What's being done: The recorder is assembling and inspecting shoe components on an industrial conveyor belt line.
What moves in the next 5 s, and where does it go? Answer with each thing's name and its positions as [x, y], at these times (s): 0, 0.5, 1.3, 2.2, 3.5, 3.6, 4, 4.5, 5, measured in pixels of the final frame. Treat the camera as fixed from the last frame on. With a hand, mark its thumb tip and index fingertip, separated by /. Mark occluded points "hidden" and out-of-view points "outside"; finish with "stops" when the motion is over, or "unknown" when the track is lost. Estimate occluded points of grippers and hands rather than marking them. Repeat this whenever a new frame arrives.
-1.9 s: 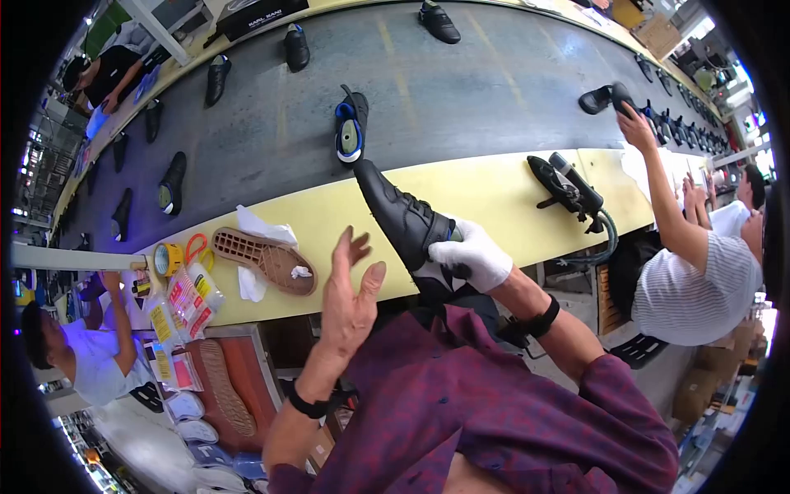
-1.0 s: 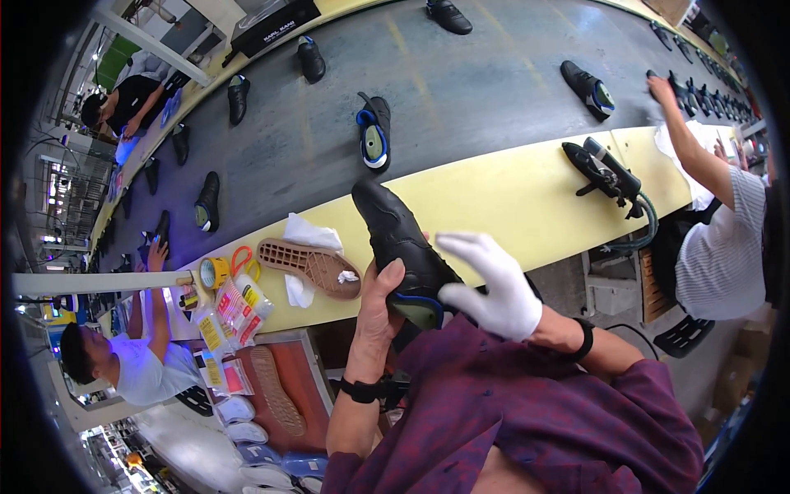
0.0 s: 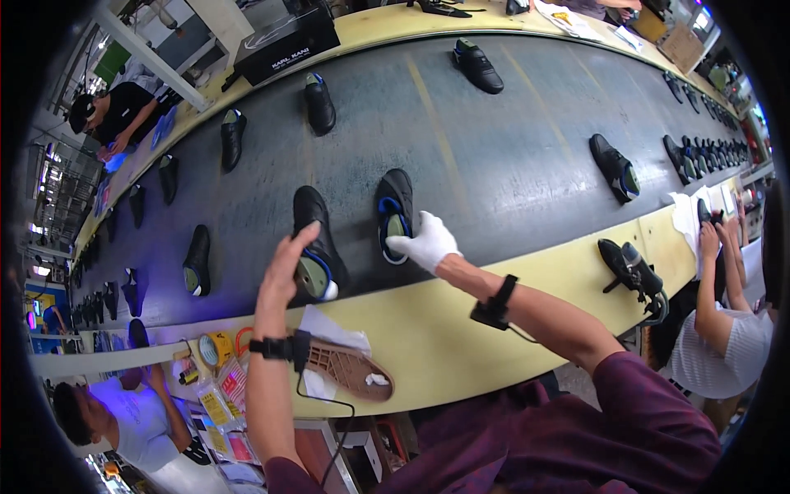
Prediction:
black sneaker with blue collar on green last: [316, 242] [283, 279] stops
black sneaker with blue collar on green last: [395, 215] [442, 241] [527, 329] [522, 333] [536, 326] [535, 323] [535, 318] stops
small black iron with hose: [632, 269] [632, 269] [635, 270] [573, 325] [596, 337] [603, 338] [591, 317] [562, 310] [563, 305]
left hand: [314, 229]/[319, 238] [339, 252]/[299, 231] [476, 347]/[468, 323] [465, 371]/[454, 352] [493, 331]/[498, 327] [496, 335]/[495, 325] [503, 355]/[500, 329] [510, 362]/[505, 333] [487, 364]/[482, 353]
right hand: [388, 241]/[418, 227] [454, 256]/[444, 249] [603, 245]/[619, 222] [536, 331]/[553, 324] [578, 354]/[591, 340] [586, 351]/[598, 339] [571, 324]/[585, 314] [544, 322]/[566, 317] [543, 323]/[564, 315]

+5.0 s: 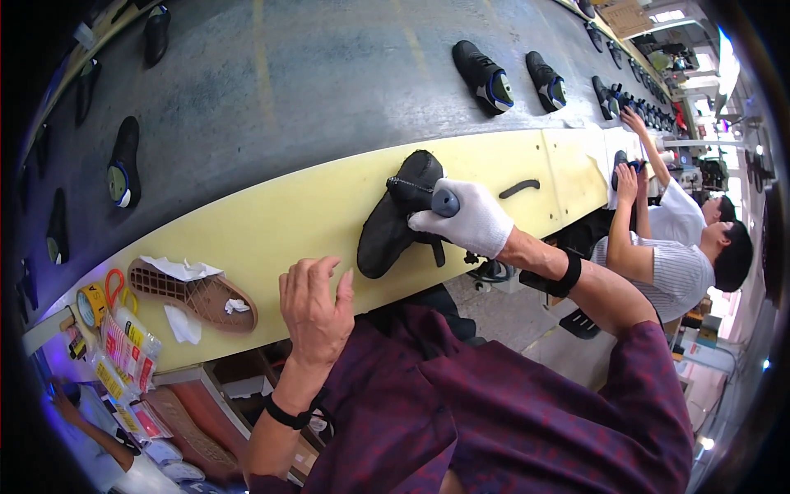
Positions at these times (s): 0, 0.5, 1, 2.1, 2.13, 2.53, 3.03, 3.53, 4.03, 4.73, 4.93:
black sneaker with blue collar on green last: [395, 217] [398, 216] [401, 214] [389, 241] [385, 239] [363, 245] [355, 239] [377, 212] [382, 203] [393, 212] [394, 213]
small black iron with hose: [436, 204] [439, 205] [451, 216] [515, 230] [508, 233] [437, 245] [453, 248] [539, 174] [568, 186] stops
left hand: [345, 276]/[335, 261] [390, 277]/[372, 240] [374, 283]/[350, 247] [336, 261]/[364, 271] [324, 258]/[354, 269] [337, 261]/[330, 257] [321, 253]/[312, 247] [334, 210]/[310, 177] [391, 227]/[360, 188] [362, 225]/[378, 191] [361, 218]/[378, 189]
right hand: [409, 223]/[438, 217] [413, 221]/[440, 215] [430, 232]/[453, 224] [484, 232]/[493, 227] [477, 237]/[487, 229] [384, 263]/[417, 251] [402, 273]/[413, 253] [515, 155]/[521, 154] [394, 205]/[403, 181] [424, 227]/[400, 195] [430, 228]/[393, 206]

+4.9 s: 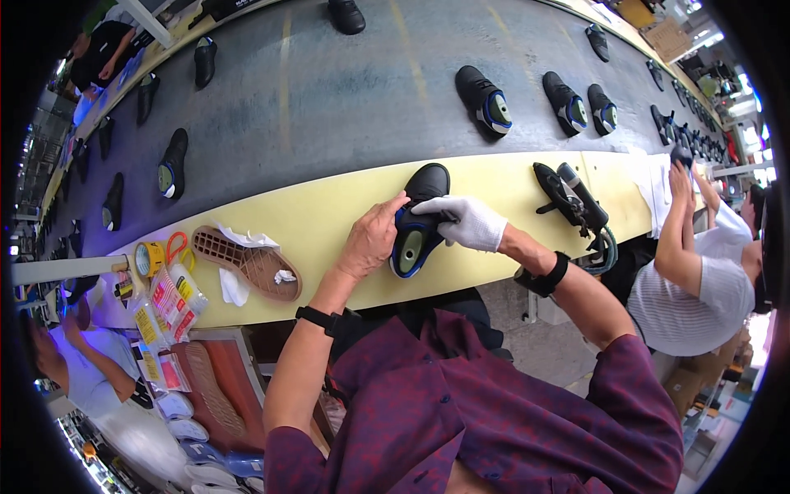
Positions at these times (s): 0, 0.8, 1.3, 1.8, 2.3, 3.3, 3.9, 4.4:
black sneaker with blue collar on green last: [418, 220] [420, 210] [429, 225] [438, 230] [437, 236] [438, 240] [440, 239] [433, 243]
left hand: [387, 219]/[402, 195] [435, 268]/[434, 236] [429, 275]/[446, 251] [432, 282]/[440, 277] [438, 282]/[441, 277] [415, 260]/[408, 242] [423, 258]/[417, 233] [411, 241]/[410, 224]
right hand: [445, 233]/[414, 211] [440, 222]/[414, 219] [449, 225]/[429, 221] [461, 230]/[443, 229] [454, 240]/[448, 223] [456, 287]/[452, 263] [445, 281]/[449, 271] [429, 240]/[430, 227]

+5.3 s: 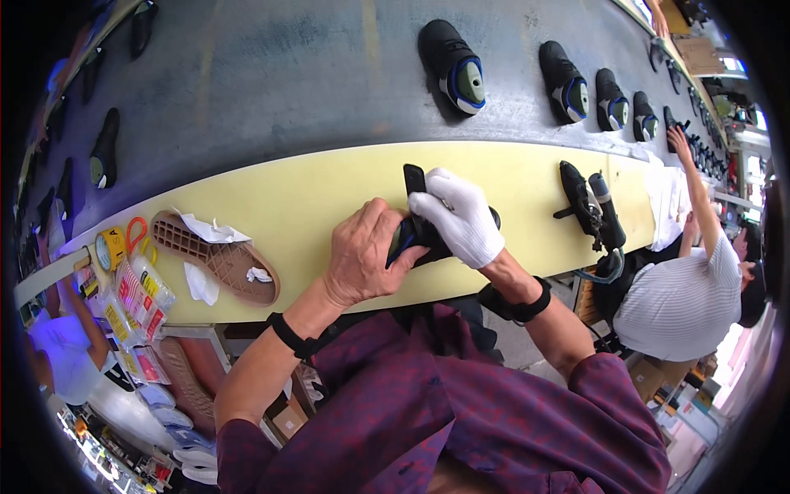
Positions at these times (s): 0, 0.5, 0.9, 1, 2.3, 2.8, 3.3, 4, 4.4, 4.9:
black sneaker with blue collar on green last: [428, 235] [435, 245] [437, 247] [435, 259] [467, 250] [458, 271] [460, 263] [462, 254] stops
left hand: [416, 250]/[403, 217] [429, 261]/[418, 233] [428, 256]/[418, 233] [442, 287]/[433, 267] [406, 314]/[429, 297] [434, 284]/[470, 235] [453, 268]/[463, 227] [463, 260]/[462, 224] [473, 250]/[456, 221] [474, 252]/[471, 224]
right hand: [416, 200]/[425, 201] [427, 224]/[439, 225] [418, 204]/[431, 213] [411, 207]/[425, 217] [453, 286]/[468, 258] [463, 290]/[468, 261] [477, 275]/[475, 251] [465, 227]/[473, 219] [480, 199]/[473, 200] [483, 235]/[488, 234]

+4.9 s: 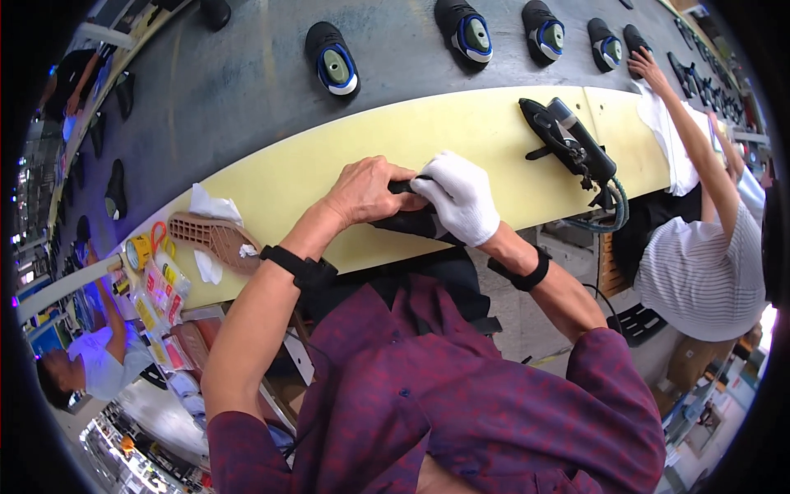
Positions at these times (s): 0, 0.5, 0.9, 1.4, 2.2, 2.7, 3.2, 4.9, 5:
black sneaker with blue collar on green last: [411, 210] [403, 219] [399, 226] [396, 232] [368, 241] [337, 276] [332, 263] [170, 165] [170, 165]
black sneaker with blue collar on green last: [332, 59] [332, 59] [332, 59] [332, 59] [332, 59] [332, 59] [332, 59] [352, 179] [356, 179]
left hand: [420, 205]/[420, 181] [413, 206]/[420, 183] [420, 205]/[426, 182] [341, 194]/[330, 184] [347, 233]/[369, 210] [313, 243]/[365, 215] [334, 253]/[362, 229] [325, 179]/[317, 147] [327, 182]/[321, 153]
right hand: [417, 184]/[421, 182] [437, 223]/[435, 209] [434, 233]/[434, 211] [424, 217]/[434, 192] [388, 255]/[410, 212] [387, 267]/[388, 221] [348, 209]/[349, 206] [374, 225]/[373, 185] [373, 226]/[378, 178]

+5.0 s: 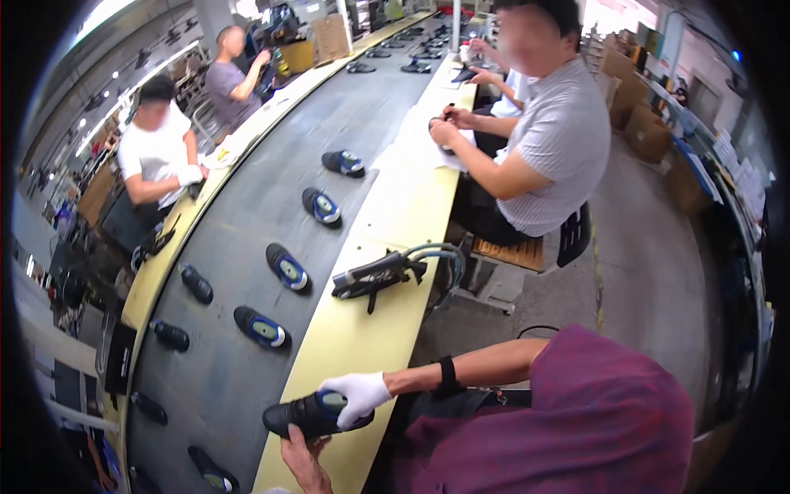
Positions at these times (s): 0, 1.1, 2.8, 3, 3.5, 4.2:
black sneaker with blue collar on green last: [316, 415] [356, 435] [342, 399] [343, 400] [345, 399] [324, 415]
small black iron with hose: [373, 275] [373, 275] [337, 381] [341, 391] [346, 392] [326, 392]
left hand: [301, 430]/[288, 421] [357, 457]/[328, 445] [375, 434]/[340, 425] [377, 434]/[341, 425] [383, 434]/[344, 427] [311, 454]/[332, 444]
right hand: [342, 426]/[320, 404] [386, 416]/[357, 411] [338, 401]/[348, 384] [342, 411]/[359, 389] [352, 412]/[359, 392] [336, 406]/[346, 386]

